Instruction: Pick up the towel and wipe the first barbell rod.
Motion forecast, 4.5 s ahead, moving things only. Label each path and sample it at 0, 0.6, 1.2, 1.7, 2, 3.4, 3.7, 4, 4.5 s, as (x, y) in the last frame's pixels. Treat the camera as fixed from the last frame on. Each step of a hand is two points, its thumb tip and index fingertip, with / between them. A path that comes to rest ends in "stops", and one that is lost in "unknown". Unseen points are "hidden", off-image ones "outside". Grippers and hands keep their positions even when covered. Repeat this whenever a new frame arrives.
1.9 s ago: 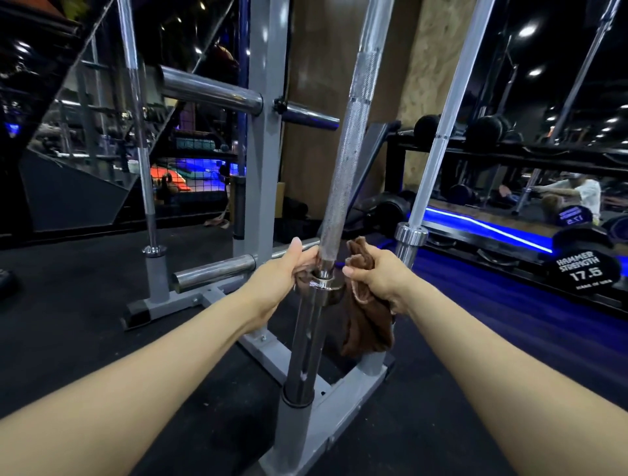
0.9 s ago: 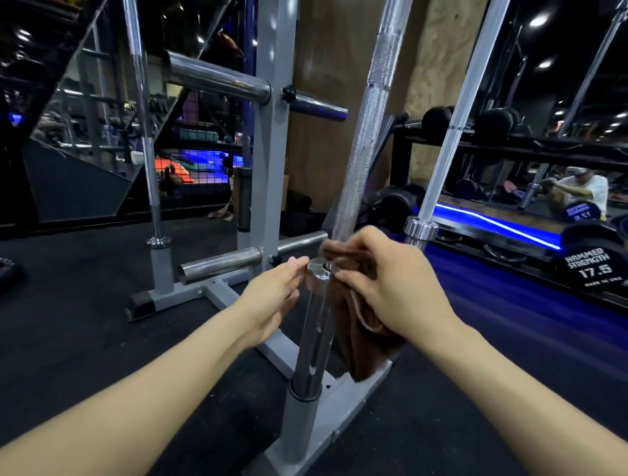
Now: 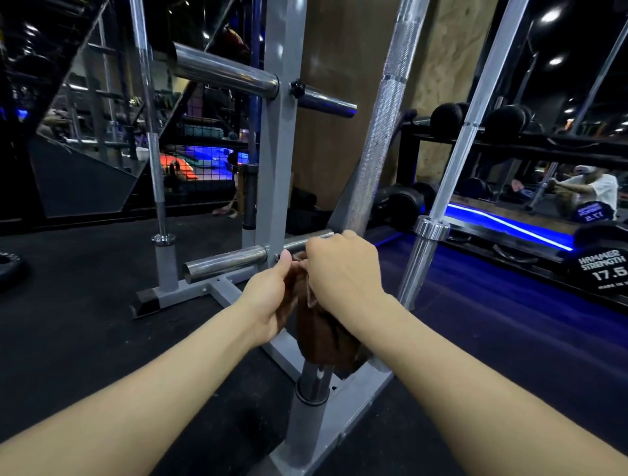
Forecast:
brown towel: (322, 329) (379, 350) (379, 357) (343, 345) (351, 349) (369, 359) (372, 356) (332, 339) (320, 376)
left hand: (291, 252)/(318, 269) (309, 257)/(321, 261) (309, 261)/(320, 260) (305, 270)/(322, 266) (310, 270)/(327, 273) (315, 282)/(312, 263) (307, 298)/(307, 282) (307, 307)/(321, 302) (307, 318)/(322, 308)
right hand: (318, 300)/(324, 281) (352, 273)/(345, 266) (359, 283)/(345, 279) (339, 295)/(332, 273) (363, 300)/(356, 271) (376, 292)/(359, 283) (387, 301)/(394, 301) (366, 300)/(357, 285) (347, 331)/(344, 311)

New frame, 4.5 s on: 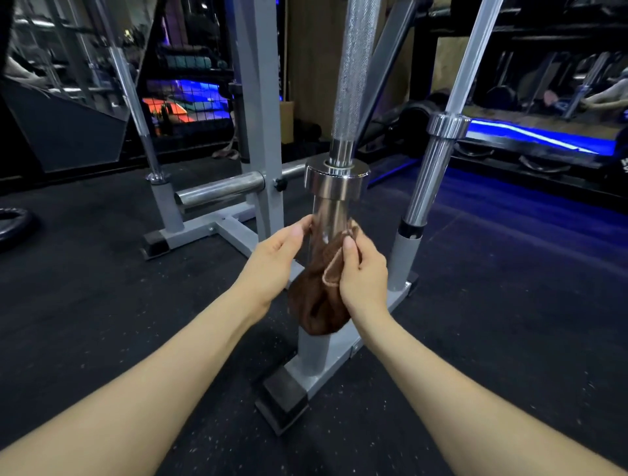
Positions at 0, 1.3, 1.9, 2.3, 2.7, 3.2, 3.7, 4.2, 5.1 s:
brown towel: (322, 287) (311, 289) (313, 310) (310, 308) (319, 292) (318, 298) (342, 365) (349, 334) (314, 225)
left hand: (301, 225)/(317, 213) (293, 263)/(310, 254) (294, 283)/(316, 286) (289, 282)/(312, 288) (288, 282)/(308, 285) (289, 284)/(310, 284) (294, 289)/(312, 286) (361, 339)/(349, 333) (308, 204)/(305, 202)
right hand: (347, 239)/(344, 220) (329, 245)/(354, 214) (325, 274)/(346, 243) (317, 273)/(344, 239) (327, 255)/(358, 223) (320, 267)/(353, 232) (326, 313)/(326, 294) (350, 283)/(352, 277) (359, 225)/(365, 223)

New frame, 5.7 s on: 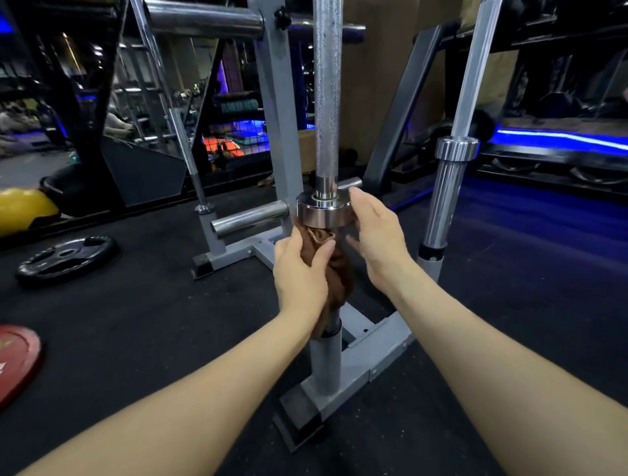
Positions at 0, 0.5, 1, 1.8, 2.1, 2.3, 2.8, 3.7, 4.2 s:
brown towel: (331, 277) (334, 299) (338, 310) (340, 326) (335, 355) (337, 344) (334, 365) (341, 402) (366, 360)
left hand: (325, 236)/(319, 227) (332, 253)/(323, 252) (337, 258)/(320, 262) (335, 256)/(315, 266) (332, 305)/(315, 308) (332, 286)/(315, 291) (331, 316)/(315, 320) (347, 362)/(342, 337) (341, 297)/(358, 298)
right hand: (349, 192)/(331, 204) (352, 213)/(333, 217) (354, 232)/(340, 252) (353, 252)/(334, 257) (352, 263)/(332, 268) (353, 263)/(333, 267) (351, 280)/(335, 287) (350, 290)/(343, 306) (346, 327)/(343, 306)

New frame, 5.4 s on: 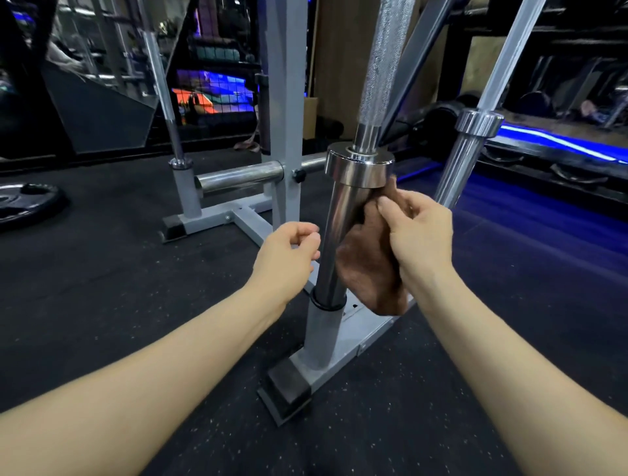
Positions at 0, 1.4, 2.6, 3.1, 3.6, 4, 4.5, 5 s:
brown towel: (372, 257) (339, 273) (351, 365) (346, 293) (356, 341) (352, 329) (343, 352) (355, 327)
left hand: (312, 229)/(319, 222) (309, 270)/(325, 251) (309, 304)/(316, 278) (305, 295)/(314, 276) (308, 301)/(314, 280) (306, 308)/(314, 284) (312, 308)/(313, 283) (307, 307)/(312, 285)
right hand: (383, 201)/(375, 197) (338, 224)/(372, 192) (334, 322)/(347, 291) (346, 241)/(368, 236) (335, 300)/(336, 288) (350, 298)/(353, 275) (337, 310)/(343, 303) (360, 293)/(348, 280)

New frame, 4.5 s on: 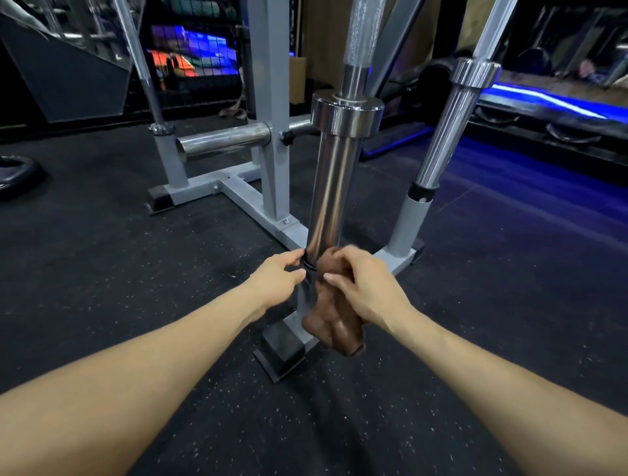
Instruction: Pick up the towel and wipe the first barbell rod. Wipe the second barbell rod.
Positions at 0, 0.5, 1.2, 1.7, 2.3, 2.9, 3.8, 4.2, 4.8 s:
brown towel: (334, 309) (346, 287) (322, 304) (333, 310) (377, 317) hidden hidden hidden hidden
left hand: (303, 269)/(304, 245) (298, 269)/(303, 248) (293, 266)/(301, 247) (289, 267)/(298, 249) (298, 284)/(298, 270) unknown
right hand: (327, 269)/(333, 262) (350, 254)/(339, 242) (315, 262)/(315, 249) (331, 269)/(323, 263) (373, 282)/(360, 275) unknown

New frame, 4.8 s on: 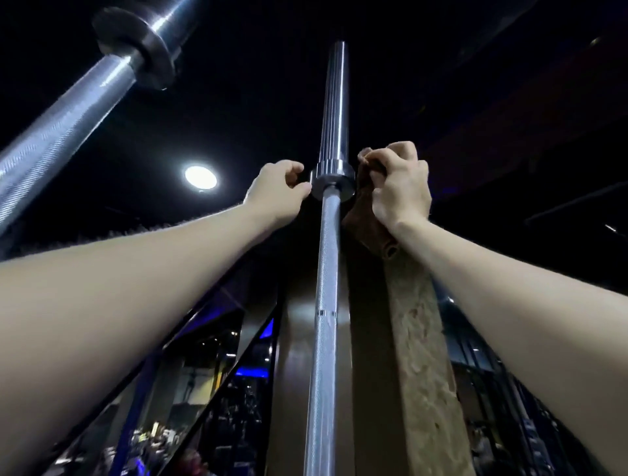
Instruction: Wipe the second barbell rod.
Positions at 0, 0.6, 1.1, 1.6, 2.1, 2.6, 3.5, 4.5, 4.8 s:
brown towel: (367, 211) (368, 213) (357, 212) (357, 222) (355, 227) (352, 226) (342, 233) (337, 256) (349, 238)
left hand: (309, 181)/(302, 163) (329, 182)/(325, 167) (336, 178)/(329, 166) (337, 181)/(333, 162) (331, 185)/(334, 169) (338, 190)/(337, 177) (332, 192)/(337, 184) (327, 191)/(331, 181) (327, 189)/(332, 180)
right hand: (377, 168)/(369, 156) (367, 169)/(352, 156) (339, 168)/(338, 151) (344, 175)/(333, 170) (338, 176)/(332, 165) (345, 179)/(338, 166) (339, 191)/(330, 175) (342, 213)/(335, 205) (358, 194)/(356, 177)

